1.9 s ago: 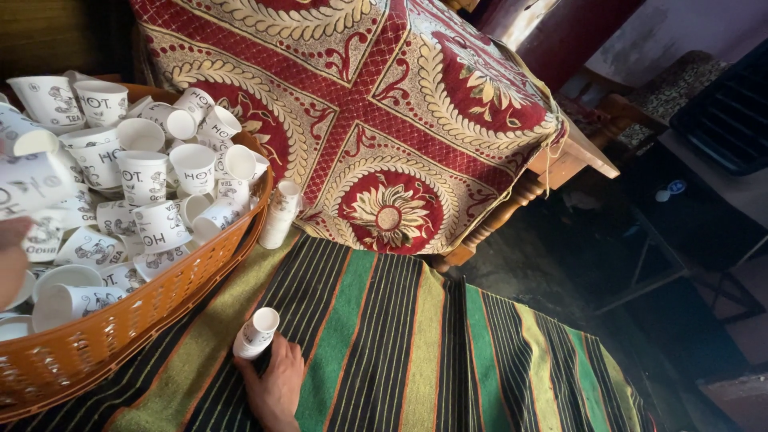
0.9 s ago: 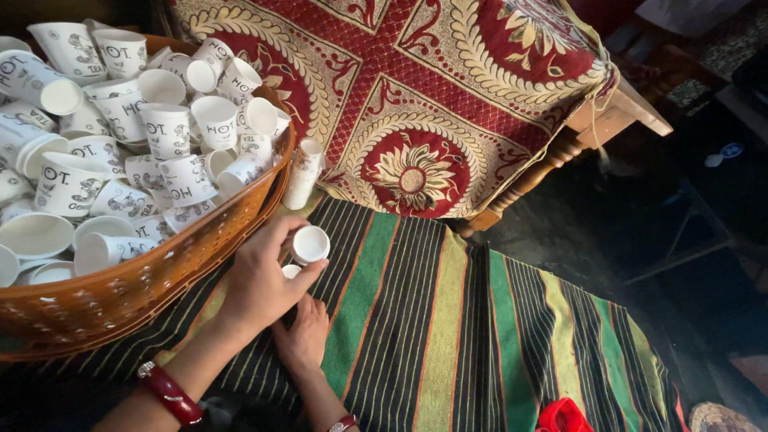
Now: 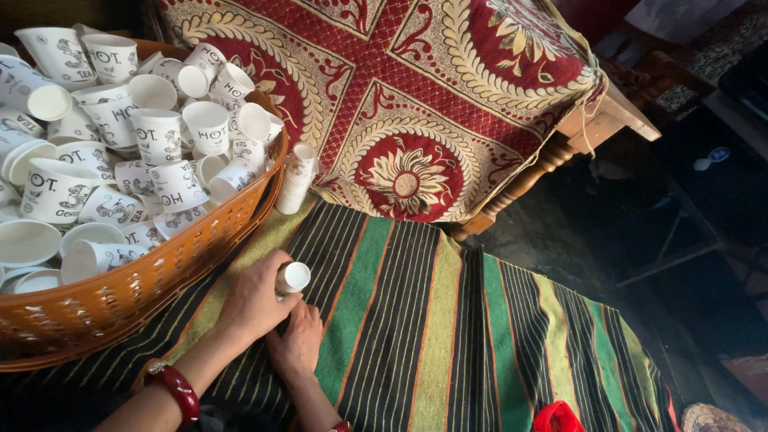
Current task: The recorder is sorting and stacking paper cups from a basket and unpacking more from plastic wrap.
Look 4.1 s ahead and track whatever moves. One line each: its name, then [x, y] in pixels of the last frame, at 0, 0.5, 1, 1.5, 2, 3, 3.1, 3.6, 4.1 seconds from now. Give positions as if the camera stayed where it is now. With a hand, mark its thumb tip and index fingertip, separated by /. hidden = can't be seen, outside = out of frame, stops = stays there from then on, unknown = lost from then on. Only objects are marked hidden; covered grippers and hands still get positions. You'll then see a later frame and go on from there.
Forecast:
white printed paper cup: [292, 278] [285, 285] [283, 292] [283, 292] [283, 292] [283, 292] [283, 292] hidden hidden
white printed paper cup: [178, 186] [178, 186] [178, 186] [167, 190] [188, 194] [229, 181] [269, 205] [306, 268] [301, 278]
left hand: [298, 291]/[288, 262] [291, 300]/[278, 270] [178, 185]/[147, 160] [160, 224]/[126, 167] [190, 218]/[176, 156] [254, 198]/[220, 147] [290, 224]/[260, 178] [315, 280]/[309, 247] [305, 294]/[302, 255]

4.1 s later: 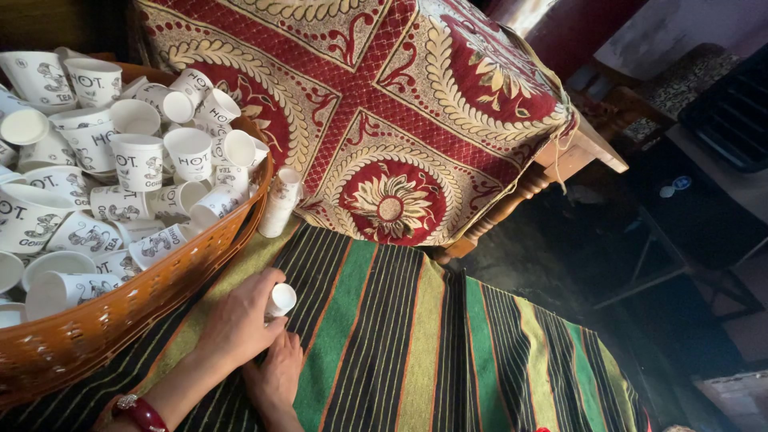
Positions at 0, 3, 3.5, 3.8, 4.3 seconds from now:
white printed paper cup: [280, 300] [255, 305] hidden hidden hidden
white printed paper cup: [29, 221] [215, 215] [273, 273] [266, 277] [266, 284]
left hand: [284, 316]/[281, 276] [212, 233]/[199, 188] [286, 288]/[271, 253] [276, 290]/[257, 258] [276, 300]/[254, 268]
right hand: [246, 352]/[269, 327] [257, 353]/[302, 307] [228, 329]/[263, 295] [228, 336]/[264, 306] [229, 338]/[265, 306]

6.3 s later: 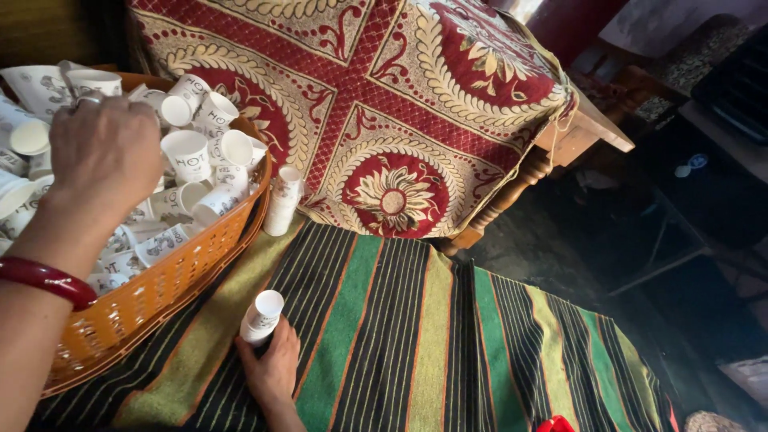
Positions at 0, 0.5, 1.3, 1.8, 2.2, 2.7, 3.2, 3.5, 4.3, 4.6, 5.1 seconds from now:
white printed paper cup: hidden hidden hidden [207, 212] [259, 285] [265, 300] [264, 308] [263, 309] [265, 316] stops
left hand: [136, 138]/[130, 134] [138, 160]/[135, 176] [119, 138]/[128, 113] [231, 239]/[195, 192] [278, 298]/[258, 263] [279, 318]/[267, 282] [275, 324]/[264, 292] [274, 325]/[265, 298] [181, 215]/[164, 212] [147, 227]/[91, 182] [159, 247]/[104, 211]

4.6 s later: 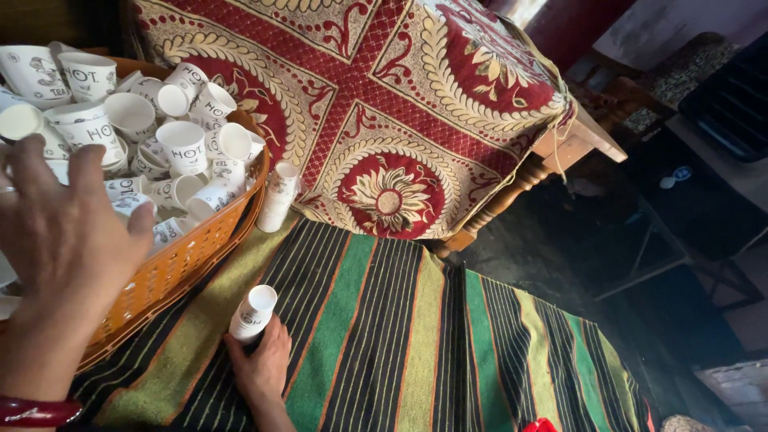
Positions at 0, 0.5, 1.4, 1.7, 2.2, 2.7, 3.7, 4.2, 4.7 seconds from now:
white printed paper cup: [130, 210] [137, 214] [155, 178] [244, 227] [276, 277] [276, 288] [260, 301] stops
left hand: [140, 209]/[82, 161] [152, 231]/[94, 192] [189, 195]/[135, 146] [267, 240]/[230, 200] [292, 290]/[268, 250] [287, 302]/[277, 260] [293, 282]/[267, 231] [184, 221]/[116, 182] [176, 231]/[129, 222]

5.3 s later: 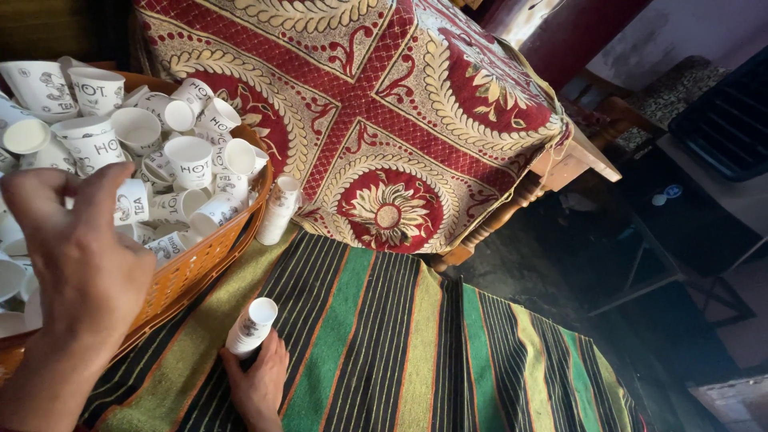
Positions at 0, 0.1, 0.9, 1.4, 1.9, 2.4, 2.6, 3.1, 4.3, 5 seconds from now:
white printed paper cup: [120, 202] [122, 204] [267, 273] [271, 290] [277, 303] [270, 311] [270, 311] [265, 316] stops
left hand: [118, 234]/[110, 176] [103, 233]/[105, 187] [287, 290]/[266, 249] [282, 306]/[278, 260] [281, 323]/[281, 276] [270, 328]/[268, 296] [271, 328]/[268, 296] [301, 258]/[277, 246] [224, 215]/[182, 204] [223, 219]/[178, 193]

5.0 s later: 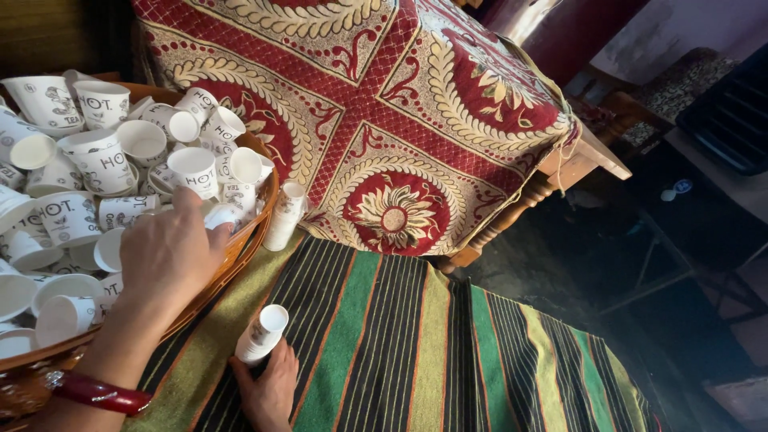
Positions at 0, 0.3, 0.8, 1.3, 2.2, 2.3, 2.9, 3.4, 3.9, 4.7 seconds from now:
white printed paper cup: [221, 217] [213, 214] [213, 205] [282, 299] [285, 318] [285, 318] [281, 318] [268, 324] stops
left hand: [226, 229]/[182, 204] [225, 227]/[182, 199] [230, 219]/[202, 178] [292, 315]/[285, 273] [280, 336]/[276, 300] [280, 336]/[276, 299] [281, 340]/[272, 303] [134, 217]/[81, 183] [152, 272]/[86, 219] [119, 305]/[107, 288]

